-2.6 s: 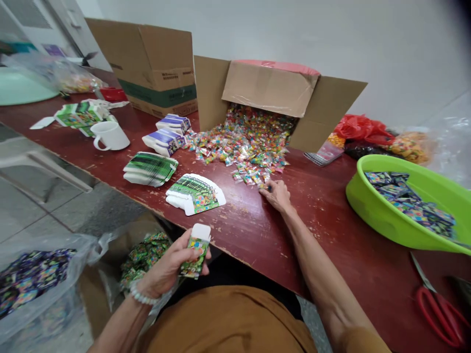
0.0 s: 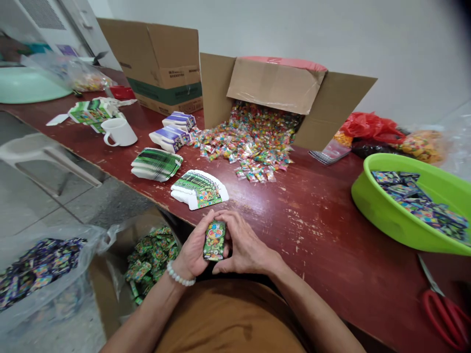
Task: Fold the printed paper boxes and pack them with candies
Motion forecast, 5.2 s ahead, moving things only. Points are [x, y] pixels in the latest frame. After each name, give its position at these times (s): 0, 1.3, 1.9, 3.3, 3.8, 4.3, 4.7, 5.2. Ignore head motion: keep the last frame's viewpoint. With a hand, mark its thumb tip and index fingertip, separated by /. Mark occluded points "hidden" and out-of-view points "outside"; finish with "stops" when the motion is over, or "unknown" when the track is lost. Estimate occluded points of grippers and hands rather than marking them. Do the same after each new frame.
green printed paper box: [209, 197] [209, 197] [210, 198] [215, 235] [214, 246] [217, 238] [224, 227] [221, 243]
left hand: [216, 211]/[227, 214] [149, 241]/[138, 233] [204, 207]/[200, 193] [221, 250]/[241, 240] [223, 254]/[232, 261] [233, 236]/[235, 241] [228, 229]/[214, 208] [219, 225]/[219, 221]
right hand: [215, 271]/[213, 221] [213, 209]/[219, 191] [219, 199]/[226, 194] [224, 230]/[222, 219] [232, 244]/[226, 234] [227, 225]/[228, 216] [232, 214]/[231, 210] [228, 218]/[231, 222]

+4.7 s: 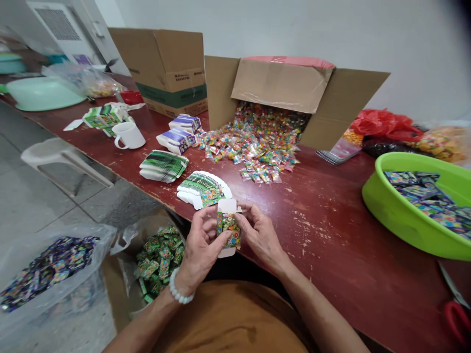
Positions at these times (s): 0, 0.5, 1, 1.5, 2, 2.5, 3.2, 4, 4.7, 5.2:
green printed paper box: [228, 228] [225, 244] [223, 241] [225, 241] [225, 245] [220, 261] [223, 235] [227, 238] [223, 241] [223, 241]
small clear candy packet: hidden hidden hidden hidden hidden [272, 176] [241, 211] hidden hidden hidden
left hand: [233, 231]/[218, 209] [223, 226]/[223, 222] [224, 218]/[229, 217] [220, 210]/[238, 211] [224, 215]/[237, 213] [221, 245]/[222, 242] [226, 238]/[227, 233] [229, 221]/[240, 227] [222, 213]/[237, 211] [225, 215]/[236, 218]
right hand: [237, 215]/[236, 211] [233, 220]/[235, 223] [237, 224]/[232, 227] [228, 222]/[229, 223] [230, 230]/[232, 235] [274, 184]/[270, 174] [248, 202]/[244, 201] [240, 215]/[237, 209] [232, 224]/[227, 226] [226, 232]/[226, 229]

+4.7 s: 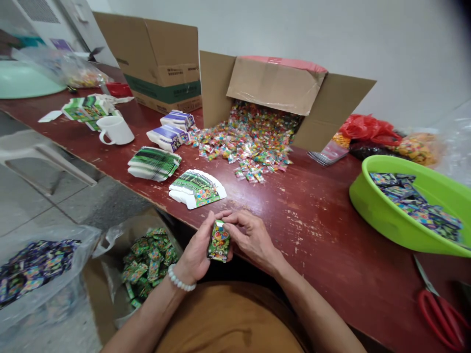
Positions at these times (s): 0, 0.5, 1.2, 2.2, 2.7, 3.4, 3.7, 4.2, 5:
green printed paper box: [207, 195] [207, 195] [207, 195] [203, 195] [203, 212] [210, 210] [216, 224] [226, 223] [237, 235]
left hand: [217, 213]/[232, 211] [220, 215]/[231, 218] [209, 216]/[224, 215] [169, 229]/[165, 218] [210, 224]/[204, 207] [203, 224]/[209, 224] [221, 224]/[225, 216] [229, 221]/[236, 221] [227, 211]/[224, 202]
right hand: [227, 224]/[221, 226] [221, 233]/[221, 229] [211, 254]/[205, 224] [219, 195]/[224, 193] [225, 201]/[225, 200] [229, 204]/[226, 202] [220, 221]/[221, 214] [233, 225]/[231, 211] [248, 225]/[250, 225]

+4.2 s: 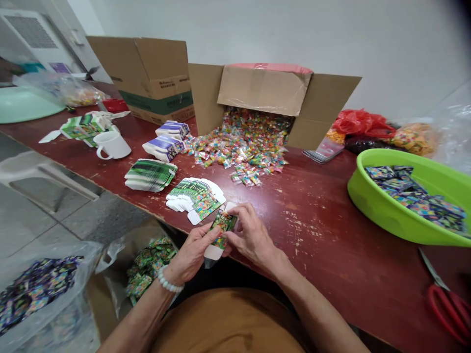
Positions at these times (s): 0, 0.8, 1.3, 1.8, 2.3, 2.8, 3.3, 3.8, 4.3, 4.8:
green printed paper box: [221, 230] [234, 242] [227, 248] [225, 242] [234, 230] [234, 242] [232, 249] [229, 249] [226, 244] [223, 271]
left hand: [224, 228]/[232, 228] [223, 218]/[220, 208] [239, 258]/[242, 251] [243, 252]/[239, 251] [239, 233]/[230, 216] [231, 228]/[229, 223] [233, 225]/[226, 216] [225, 216]/[240, 217] [225, 216]/[237, 215] [229, 259]/[230, 249]
right hand: [230, 232]/[227, 218] [245, 230]/[247, 230] [240, 240]/[240, 242] [235, 239]/[237, 226] [240, 219]/[244, 230] [238, 221]/[237, 221] [239, 224]/[240, 226] [234, 227]/[233, 226] [232, 229]/[234, 237] [255, 189]/[249, 179]

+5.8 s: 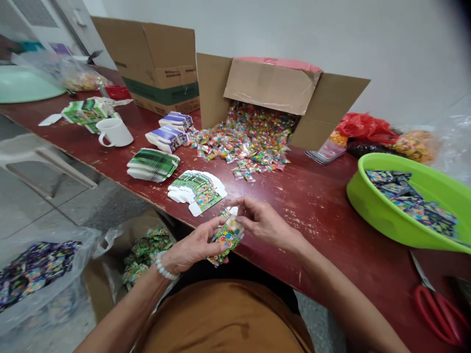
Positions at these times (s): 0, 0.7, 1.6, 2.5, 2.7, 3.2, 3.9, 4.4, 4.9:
green printed paper box: [225, 240] [217, 236] [216, 242] [215, 240] [216, 239] [214, 239] [214, 241] [210, 242] hidden
left hand: [234, 247]/[236, 230] [216, 212]/[228, 214] [217, 214]/[228, 214] [220, 217]/[225, 211] [220, 214]/[225, 209] [214, 210]/[227, 208] [218, 216]/[227, 210] [207, 213]/[221, 208] [142, 240]/[127, 232]
right hand: [239, 221]/[229, 212] [231, 215]/[230, 207] [225, 224]/[219, 227] [219, 227]/[221, 210] [221, 224]/[220, 221] [220, 226]/[215, 224] [212, 248]/[215, 226] [212, 258]/[202, 225] [216, 257]/[214, 224]

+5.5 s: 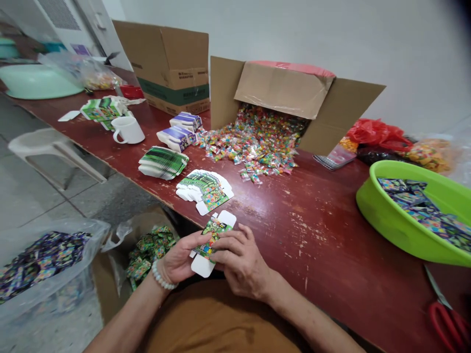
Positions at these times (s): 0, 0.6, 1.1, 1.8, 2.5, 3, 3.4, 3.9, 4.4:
green printed paper box: [213, 240] [222, 241] [225, 247] [228, 236] [230, 230] [233, 231] [231, 239] [225, 245] [227, 242]
left hand: [215, 237]/[219, 236] [231, 249]/[234, 253] [233, 257]/[239, 252] [247, 258]/[240, 251] [244, 234]/[242, 234] [234, 228]/[227, 211] [231, 223]/[231, 223] [226, 215]/[239, 218] [223, 209]/[242, 216]
right hand: [224, 260]/[209, 259] [232, 239]/[232, 234] [238, 249]/[232, 230] [236, 253]/[232, 207] [239, 221]/[237, 213] [238, 221]/[238, 212] [237, 219]/[239, 214] [236, 225]/[233, 229] [230, 219]/[229, 222]

